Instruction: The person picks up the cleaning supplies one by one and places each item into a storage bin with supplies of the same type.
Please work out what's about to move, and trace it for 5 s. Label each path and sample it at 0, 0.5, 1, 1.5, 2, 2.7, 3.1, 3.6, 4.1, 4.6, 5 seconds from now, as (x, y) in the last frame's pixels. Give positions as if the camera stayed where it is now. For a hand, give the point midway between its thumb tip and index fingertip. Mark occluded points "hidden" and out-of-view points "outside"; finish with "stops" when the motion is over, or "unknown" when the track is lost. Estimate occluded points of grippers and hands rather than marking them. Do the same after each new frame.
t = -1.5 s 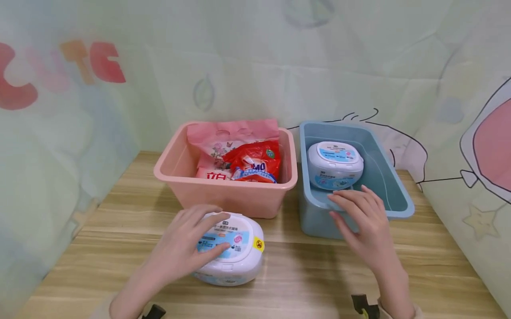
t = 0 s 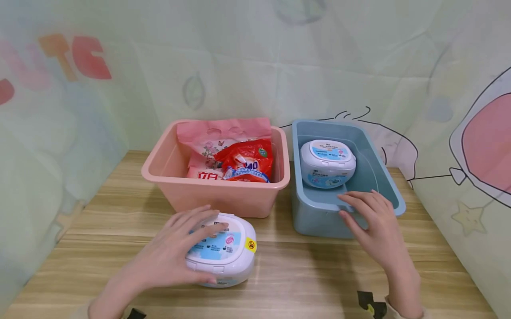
white laundry pod tub with blue label: (220, 249) (220, 249) (220, 249) (220, 248) (221, 249) (221, 250) (221, 249) (224, 249) (228, 247) (235, 244) (238, 243)
left hand: (215, 250) (215, 249) (214, 249) (215, 250) (214, 251) (212, 252) (213, 251) (217, 252) (220, 249) (226, 247) (230, 248)
right hand: (329, 206) (335, 207) (340, 208) (346, 209) stops

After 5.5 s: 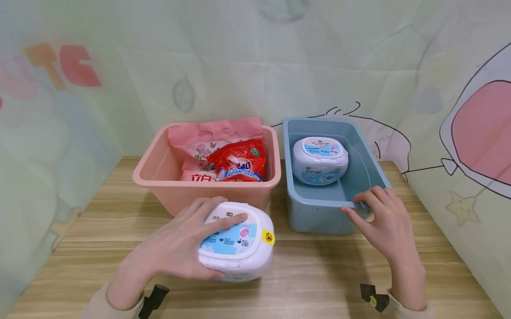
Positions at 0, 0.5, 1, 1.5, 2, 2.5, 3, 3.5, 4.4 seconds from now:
white laundry pod tub with blue label: (234, 241) (236, 238) (240, 234) (246, 230) (253, 221) (258, 213) (266, 204) (279, 194) (301, 173)
left hand: (226, 245) (228, 242) (233, 238) (238, 235) (244, 227) (250, 218) (257, 211) (269, 200) (290, 178)

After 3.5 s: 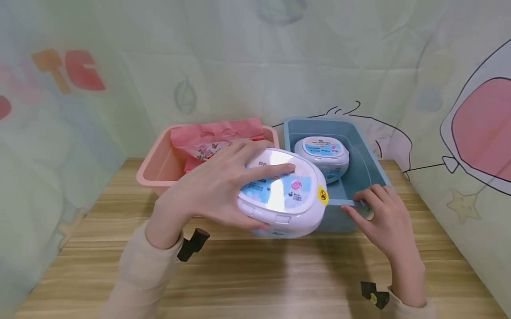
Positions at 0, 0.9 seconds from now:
white laundry pod tub with blue label: (279, 192) (301, 171)
left hand: (269, 198) (290, 176)

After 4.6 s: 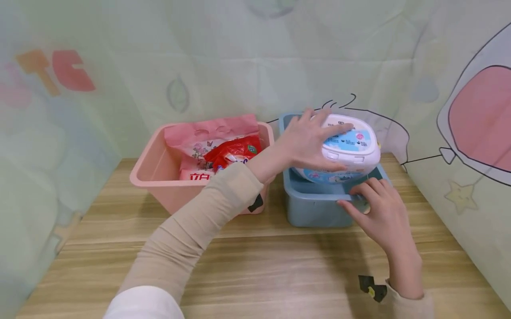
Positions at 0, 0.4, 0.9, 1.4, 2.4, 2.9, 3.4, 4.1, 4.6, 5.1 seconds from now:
white laundry pod tub with blue label: hidden (338, 153) (338, 160) (336, 163) (331, 170) (329, 174) stops

